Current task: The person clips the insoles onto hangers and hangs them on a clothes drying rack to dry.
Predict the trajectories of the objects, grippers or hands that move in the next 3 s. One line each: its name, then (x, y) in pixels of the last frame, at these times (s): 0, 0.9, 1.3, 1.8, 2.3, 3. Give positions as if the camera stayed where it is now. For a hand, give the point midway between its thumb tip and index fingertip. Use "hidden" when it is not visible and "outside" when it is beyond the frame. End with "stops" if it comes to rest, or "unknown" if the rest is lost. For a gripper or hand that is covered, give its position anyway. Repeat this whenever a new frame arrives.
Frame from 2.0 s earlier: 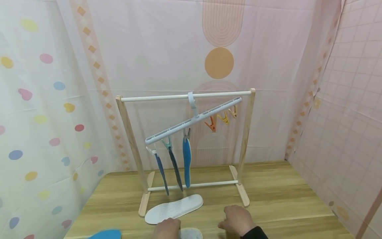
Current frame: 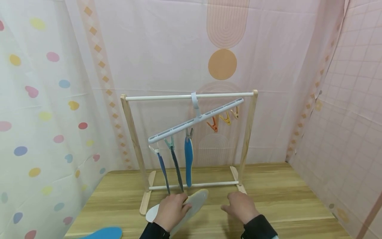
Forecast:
yellow and grey insole: (187, 212) (191, 197) (193, 189) (195, 182) (197, 175) (199, 157)
left hand: (181, 205) (182, 189) (186, 182) (188, 174) (190, 167) (191, 159)
right hand: (216, 203) (219, 186) (219, 173) (218, 156) (213, 140) (204, 130)

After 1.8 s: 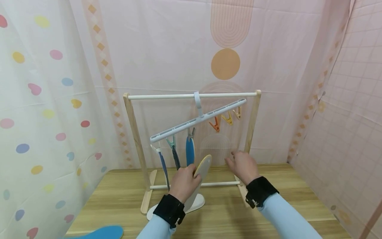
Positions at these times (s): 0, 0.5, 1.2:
yellow and grey insole: (196, 182) (199, 175) (201, 157)
left hand: (189, 174) (191, 167) (193, 158)
right hand: (220, 156) (215, 140) (206, 129)

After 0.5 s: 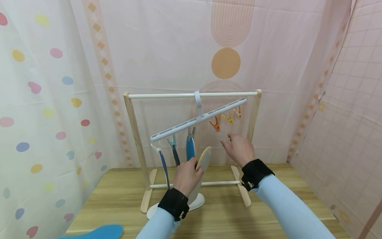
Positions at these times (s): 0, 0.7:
yellow and grey insole: (199, 174) (201, 156)
left hand: (191, 166) (193, 158)
right hand: (215, 139) (207, 129)

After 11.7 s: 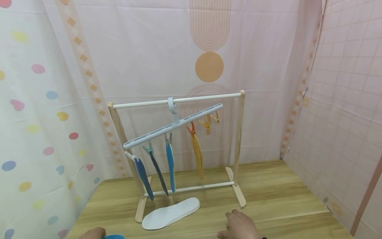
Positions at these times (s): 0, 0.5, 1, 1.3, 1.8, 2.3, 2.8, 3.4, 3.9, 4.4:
blue insole: (112, 237) (118, 231) (124, 225) (129, 224) (135, 221) (141, 220) (147, 219) (156, 217) (162, 216) (170, 214)
right hand: (214, 227) (214, 227) (214, 227) (214, 225) (214, 223) (214, 220) (215, 219) (215, 216) stops

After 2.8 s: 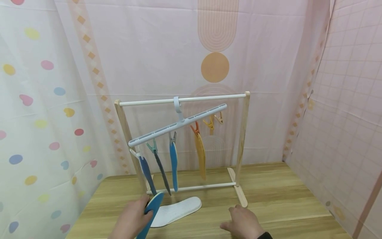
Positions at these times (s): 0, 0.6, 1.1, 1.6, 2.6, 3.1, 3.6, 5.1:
blue insole: (149, 216) (158, 214) (164, 214) (172, 212) (185, 203) (190, 196) (194, 191) hidden
left hand: (143, 208) (152, 206) (160, 204) (169, 201) (179, 192) (185, 186) (189, 180) unknown
right hand: (216, 219) (217, 216) (217, 216) (217, 215) (219, 204) (220, 193) (221, 183) unknown

